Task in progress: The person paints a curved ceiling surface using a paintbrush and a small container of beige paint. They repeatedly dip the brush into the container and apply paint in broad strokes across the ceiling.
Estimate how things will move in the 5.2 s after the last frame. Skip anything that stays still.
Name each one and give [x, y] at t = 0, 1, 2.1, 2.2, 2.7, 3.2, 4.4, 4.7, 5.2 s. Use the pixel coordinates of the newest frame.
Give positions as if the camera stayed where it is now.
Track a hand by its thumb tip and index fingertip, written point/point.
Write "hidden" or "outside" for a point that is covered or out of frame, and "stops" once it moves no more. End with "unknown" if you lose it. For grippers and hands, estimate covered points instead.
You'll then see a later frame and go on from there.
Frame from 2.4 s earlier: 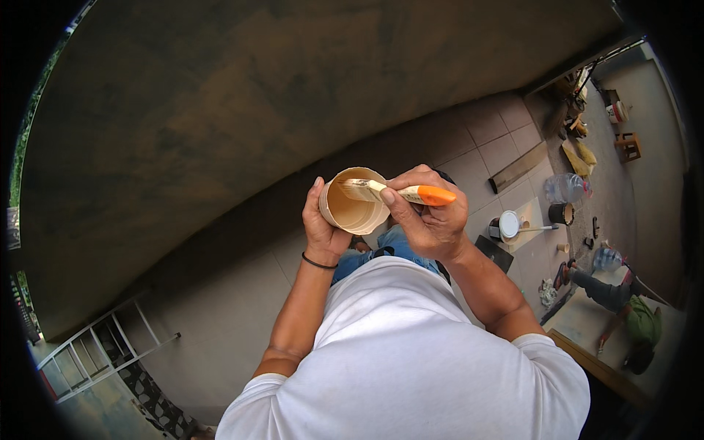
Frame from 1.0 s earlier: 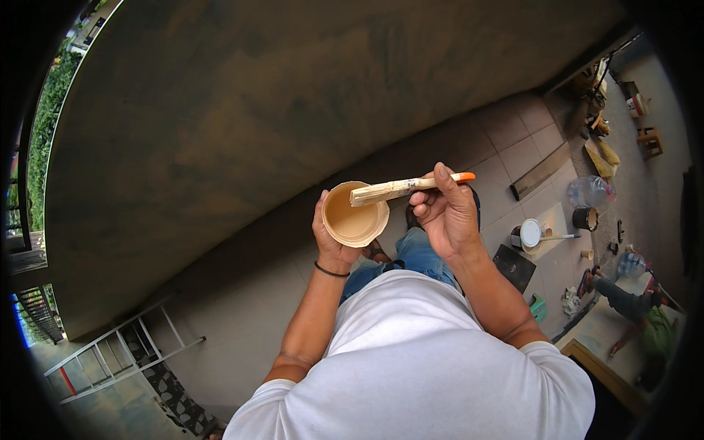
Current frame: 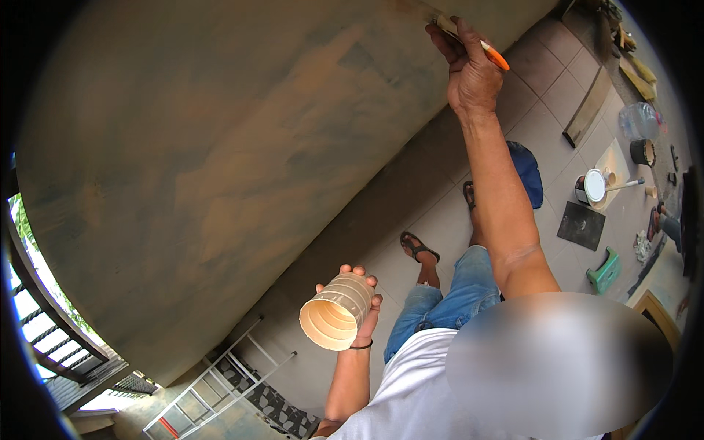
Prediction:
paintbrush with orange-tipped handle: [462, 36] [449, 16] [414, 58] [452, 22] outside outside outside [341, 37] outside
small ribbed beige paint cup: [337, 311] [364, 297] [405, 282] [405, 283] [420, 280] [411, 283] [361, 298] [359, 301] [352, 304]
left hand: [317, 286]/[344, 270] [343, 269]/[378, 249] [375, 245]/[421, 224] [377, 246]/[422, 225] [388, 240]/[434, 218] [380, 242]/[428, 220] [336, 264]/[374, 243] [336, 270]/[371, 252] [332, 278]/[360, 260]
right hand: [461, 25]/[451, 21] [439, 12]/[442, 4] [407, 68]/[413, 58] [440, 23]/[444, 18] outside outside outside [342, 34]/[340, 27] outside

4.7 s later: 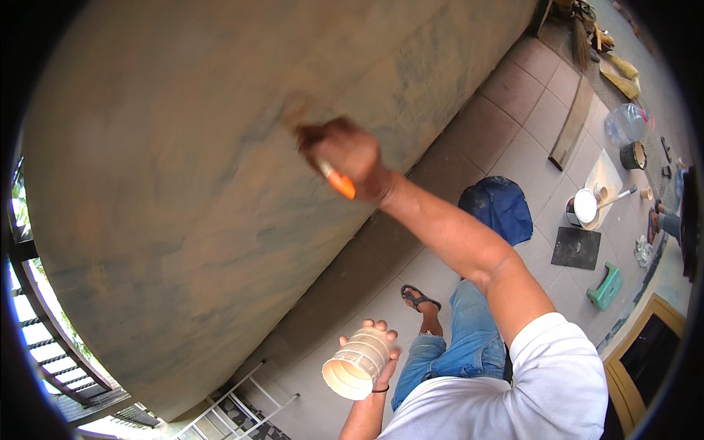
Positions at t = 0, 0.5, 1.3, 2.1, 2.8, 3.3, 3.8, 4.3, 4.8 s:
paintbrush with orange-tipped handle: [318, 155] [417, 48] [397, 109] [296, 200] [296, 199] [362, 115] [302, 136] [267, 204] [294, 247]
left hand: [339, 339]/[366, 324] [337, 342]/[359, 327] [341, 348]/[359, 334] [338, 345]/[357, 331] [338, 347]/[356, 333] [338, 349]/[354, 334] [339, 353]/[354, 337] [340, 349]/[354, 333] [339, 346]/[355, 331]
right hand: [319, 149]/[315, 148] [387, 47]/[392, 40] [376, 116]/[377, 112] [294, 190]/[290, 192] [297, 193]/[290, 194] [342, 121]/[343, 116] [289, 138]/[286, 137] [264, 205]/[255, 206] [297, 240]/[288, 245]

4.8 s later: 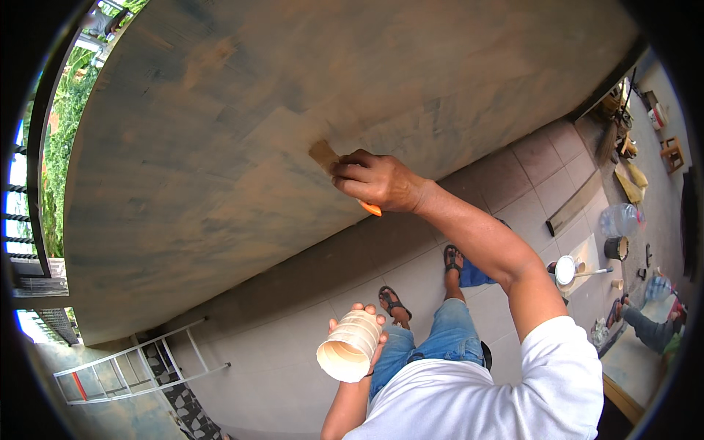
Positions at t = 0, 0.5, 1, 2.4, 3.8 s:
paintbrush with orange-tipped handle: [347, 179] [384, 159] [421, 58] [418, 177] [425, 178]
small ribbed beige paint cup: [350, 345] [352, 345] [349, 342] [368, 334] [379, 342]
left hand: [328, 321]/[356, 308] [330, 324]/[356, 309] [328, 323]/[352, 308] [343, 308]/[377, 295] [356, 312]/[395, 297]
right hand: [351, 174]/[343, 172] [386, 154]/[377, 153] [422, 63]/[416, 56] [426, 169]/[427, 164] [430, 175]/[433, 171]

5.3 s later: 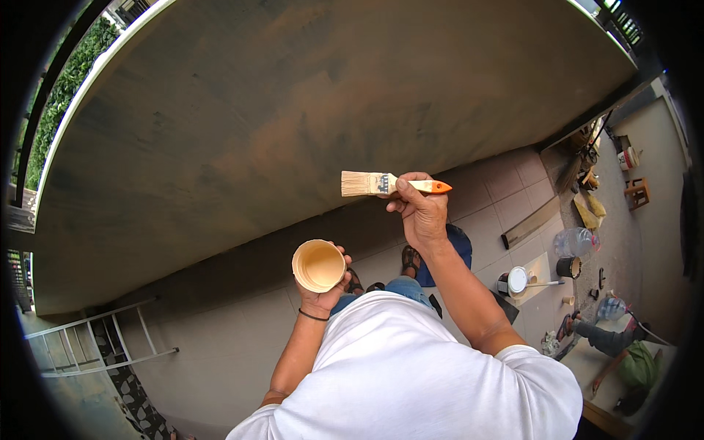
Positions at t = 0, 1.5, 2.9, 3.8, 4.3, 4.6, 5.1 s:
paintbrush with orange-tipped handle: [396, 185] [343, 241] [358, 253] [384, 239] [389, 233] [396, 214] [390, 152]
small ribbed beige paint cup: [320, 267] [342, 244] [333, 256] [336, 253] [341, 248] [337, 247] [314, 284]
left hand: [302, 255]/[329, 245] [301, 234]/[328, 222] [302, 238]/[326, 233] [310, 235]/[333, 224] [312, 231]/[339, 222] [316, 232]/[343, 224] [297, 260]/[326, 252]
right hand: [402, 180]/[402, 176] [341, 246]/[337, 235] [353, 259]/[357, 252] [381, 240]/[383, 232] [413, 217]/[403, 220] [416, 208]/[413, 207] [392, 157]/[391, 150]

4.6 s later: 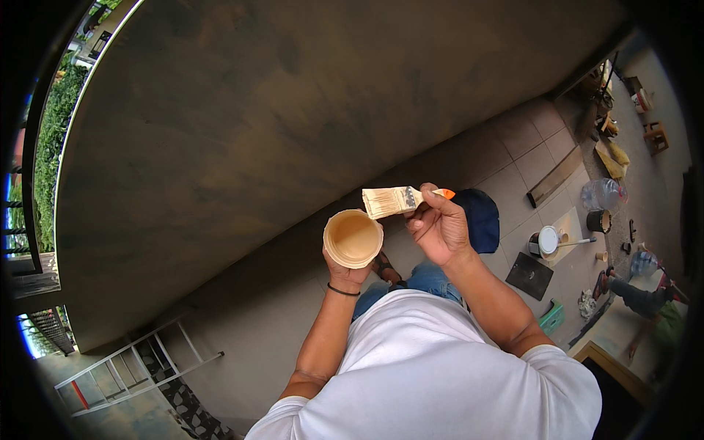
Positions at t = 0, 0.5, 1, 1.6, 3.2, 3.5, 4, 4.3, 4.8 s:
paintbrush with orange-tipped handle: [408, 198] [393, 128] [363, 151] [398, 128] [470, 85] [523, 75] [562, 61] [542, 54] [560, 63]
small ribbed beige paint cup: [353, 239] [334, 282] [354, 286] [353, 278] [377, 274] [392, 269] [444, 247] [472, 232] [446, 235]
left hand: [329, 226]/[356, 213] [314, 259]/[343, 246] [333, 265]/[361, 251] [336, 257]/[364, 248] [361, 247]/[393, 241] [374, 239]/[406, 234] [424, 218]/[453, 217] [450, 201]/[474, 205] [426, 209]/[455, 207]
right hand: [429, 189]/[427, 188] [396, 133]/[393, 126] [359, 152]/[360, 147] [398, 134]/[398, 129] [465, 88]/[465, 86] [511, 77]/[515, 73] [556, 63]/[557, 59] [535, 58]/[542, 51] [537, 56]/[541, 49]

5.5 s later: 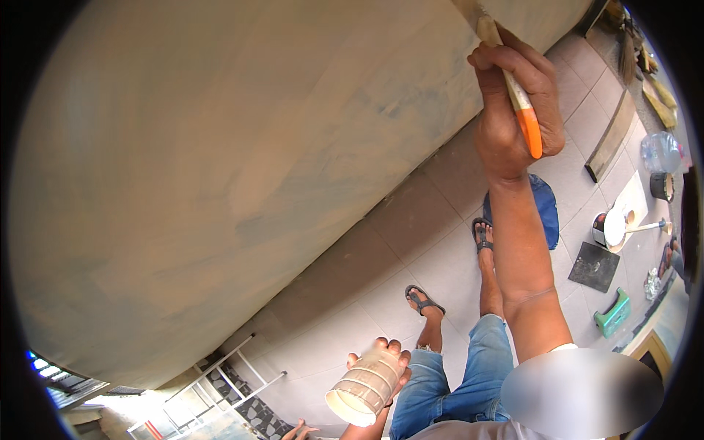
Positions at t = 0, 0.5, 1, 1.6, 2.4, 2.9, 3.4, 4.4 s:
paintbrush with orange-tipped handle: [503, 60] [351, 158] [297, 226] [391, 132] [512, 34] [483, 32] [304, 208] [275, 189]
small ribbed beige paint cup: [364, 386] [345, 394] [345, 398] [350, 396] [359, 383] [370, 383] [352, 390] [358, 389]
left hand: [348, 357]/[381, 344] [328, 371]/[351, 360] [327, 376]/[348, 366] [331, 374]/[355, 364] [340, 360]/[367, 349] [349, 357]/[383, 344] [329, 365]/[355, 352] [336, 369]/[352, 356]
right hand: [447, 78]/[447, 68] [347, 174]/[336, 173] [311, 227]/[300, 236] [389, 144]/[385, 140] [500, 42]/[499, 35] [469, 38]/[475, 33] [328, 217]/[300, 221] [297, 190]/[270, 208]

